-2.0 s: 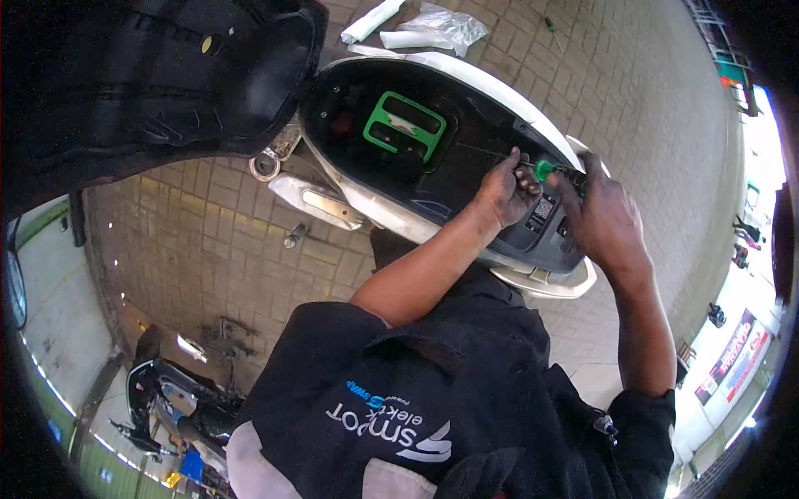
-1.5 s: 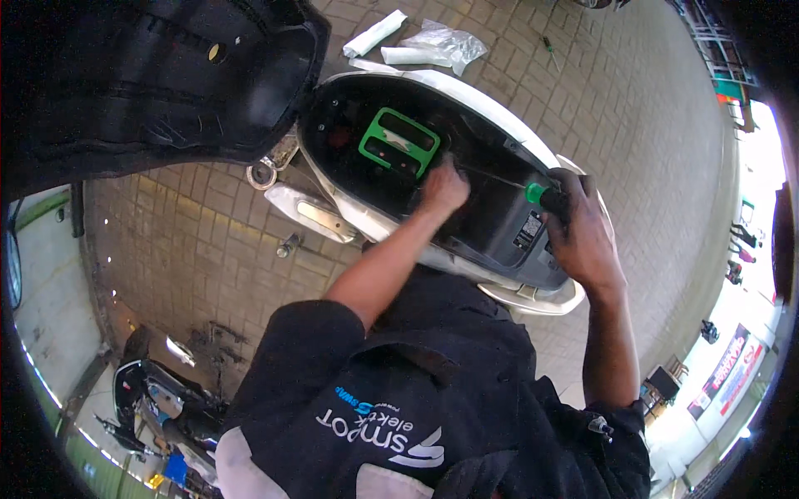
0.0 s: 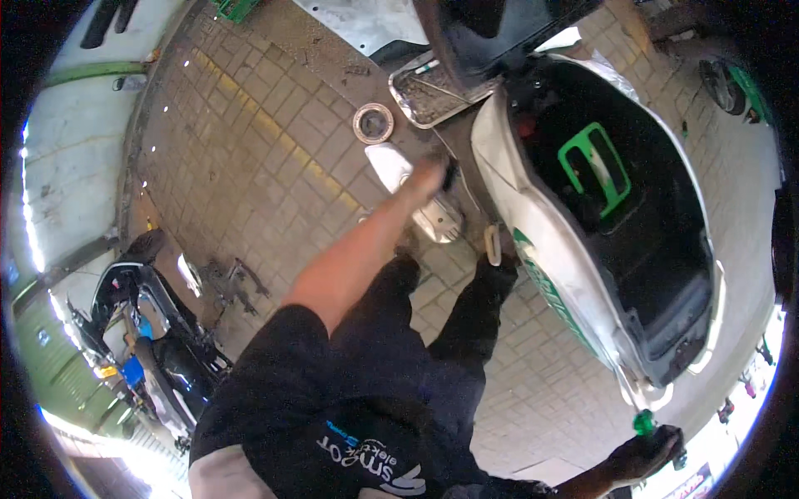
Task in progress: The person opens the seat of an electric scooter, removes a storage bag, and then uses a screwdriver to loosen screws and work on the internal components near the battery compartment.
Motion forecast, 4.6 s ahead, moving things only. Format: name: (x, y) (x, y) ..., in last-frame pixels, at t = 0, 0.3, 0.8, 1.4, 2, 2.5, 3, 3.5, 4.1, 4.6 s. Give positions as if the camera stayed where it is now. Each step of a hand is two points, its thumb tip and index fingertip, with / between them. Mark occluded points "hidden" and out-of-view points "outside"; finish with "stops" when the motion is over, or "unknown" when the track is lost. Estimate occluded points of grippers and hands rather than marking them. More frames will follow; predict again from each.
long screwdriver with green and black handle: (644, 422) (518, 374) (511, 356) (525, 346) (482, 322) (445, 298) (569, 388) (675, 366) (651, 358) (653, 352)
black plastic cover panel: (630, 243) (630, 243) (630, 243) (621, 241) (522, 194) (406, 87) (423, 90) stops
left hand: (443, 155)/(451, 165) (406, 90)/(408, 95) (566, 236)/(566, 228) (595, 217)/(591, 212) (468, 201)/(467, 174) (382, 83)/(384, 83) (464, 314)/(460, 307) (630, 235)/(630, 237) (616, 244)/(619, 243) (616, 240)/(619, 239)
right hand: (664, 437)/(677, 432) (552, 386)/(548, 386) (521, 369)/(527, 364) (527, 360)/(529, 350) (488, 333)/(491, 326) (444, 318)/(449, 309) (611, 405)/(601, 397) (680, 400)/(692, 400) (645, 384)/(670, 395) (652, 379)/(680, 385)

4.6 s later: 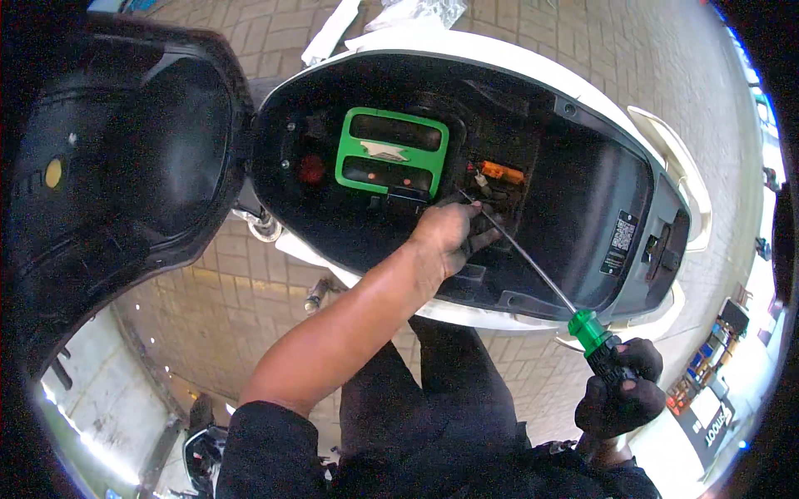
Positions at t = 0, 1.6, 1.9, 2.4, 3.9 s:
long screwdriver with green and black handle: (583, 324) (570, 222) (610, 206) (601, 229) (598, 244)
left hand: (478, 201)/(485, 194) (548, 221)/(555, 194) (556, 222)/(562, 192) (557, 231)/(562, 203) (549, 231)/(555, 199)
right hand: (585, 371)/(623, 383) (653, 290)/(633, 241) (663, 301)/(630, 238) (663, 312)/(657, 250) (662, 320)/(647, 274)

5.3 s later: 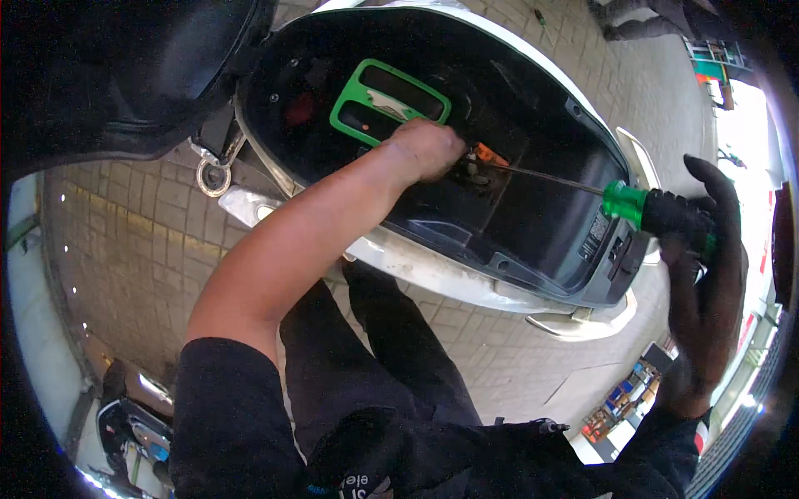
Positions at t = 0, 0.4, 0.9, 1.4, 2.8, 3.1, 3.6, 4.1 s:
long screwdriver with green and black handle: (617, 200) (611, 203) (652, 225) (625, 194) (614, 117) (644, 128) (629, 135) (628, 139)
left hand: (439, 155)/(440, 156) (439, 157)/(436, 157) (441, 141)/(436, 130) (412, 99)/(402, 80) (554, 138)/(553, 104) (592, 142)/(590, 119) (574, 144)/(576, 129) (571, 144)/(568, 130)
right hand: (669, 231)/(688, 169) (648, 244)/(666, 206) (680, 254)/(699, 258) (657, 221)/(672, 219) (643, 100)/(653, 109) (677, 154)/(676, 142) (669, 168)/(654, 144) (684, 165)/(671, 122)

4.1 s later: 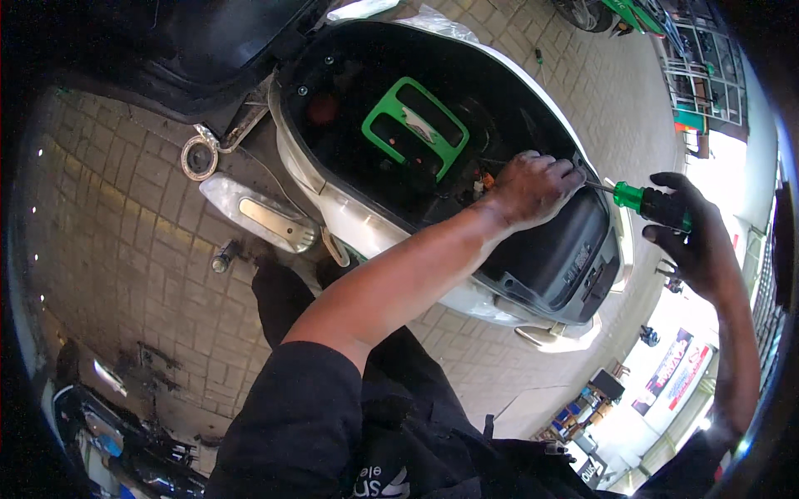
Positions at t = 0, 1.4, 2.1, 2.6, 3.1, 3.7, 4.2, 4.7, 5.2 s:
long screwdriver with green and black handle: (623, 195) (609, 216) (614, 206) (606, 187) (634, 207) (614, 238) (630, 264) (662, 314) (601, 301)
left hand: (574, 190)/(574, 178) (583, 211)/(583, 197) (585, 200)/(581, 185) (585, 192)/(581, 176) (469, 158)/(463, 157) (466, 162)/(461, 165) (463, 158)/(459, 159) (450, 109)/(448, 120) (214, 131)/(220, 132)
right hand: (663, 220)/(659, 189) (656, 264)/(660, 233) (669, 240)/(678, 214) (678, 240)/(695, 195) (664, 215)/(660, 201) (639, 248)/(640, 239) (654, 280)/(652, 272) (683, 343)/(679, 331) (633, 326)/(634, 318)

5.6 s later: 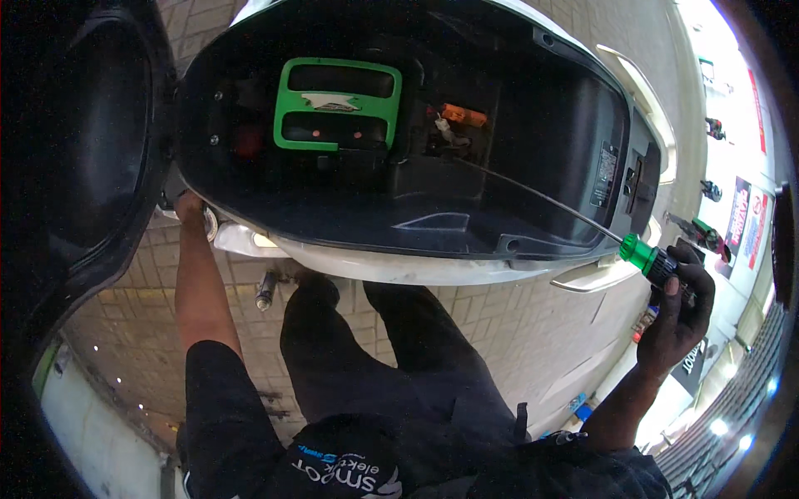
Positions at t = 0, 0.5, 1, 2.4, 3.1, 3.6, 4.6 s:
long screwdriver with green and black handle: (632, 248) (629, 244) (624, 240) (614, 277) (542, 231) (555, 224) (566, 195)
left hand: (195, 174)/(196, 175) (197, 188)/(194, 190) (228, 246)/(222, 240) (464, 162)/(467, 169) (433, 180)/(432, 161) (419, 177)/(420, 160) (516, 192)/(520, 162)
right hand: (674, 276)/(681, 263) (669, 270)/(674, 258) (664, 265)/(669, 256) (626, 329)/(652, 316) (514, 413)/(610, 391) (521, 416)/(625, 353) (667, 215)/(647, 202)

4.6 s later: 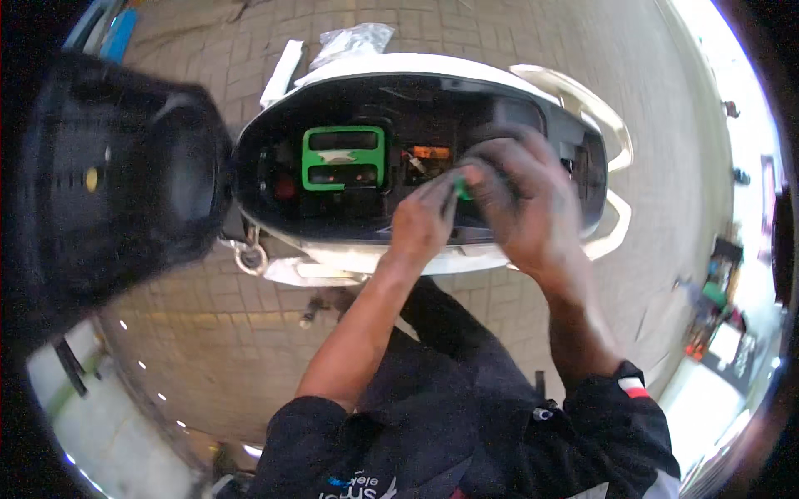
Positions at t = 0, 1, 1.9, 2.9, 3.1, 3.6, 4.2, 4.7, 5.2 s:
long screwdriver with green and black handle: (463, 187) (505, 188) (515, 193) (513, 194) (507, 199) (523, 194) (520, 183) (547, 176) (544, 160)
left hand: (455, 197)/(456, 176) (483, 195)/(479, 172) (479, 203)/(481, 178) (439, 181)/(438, 172) (429, 183)/(429, 183) (425, 191)/(424, 190) (421, 192)/(418, 187) (417, 188)/(417, 178) (417, 174)/(409, 155)
right hand: (473, 169)/(484, 169) (525, 217)/(514, 192) (550, 218)/(540, 175) (540, 209)/(541, 160) (532, 206)/(530, 176) (542, 208)/(544, 171) (542, 199)/(543, 177) (574, 185)/(577, 166) (566, 172)/(571, 158)

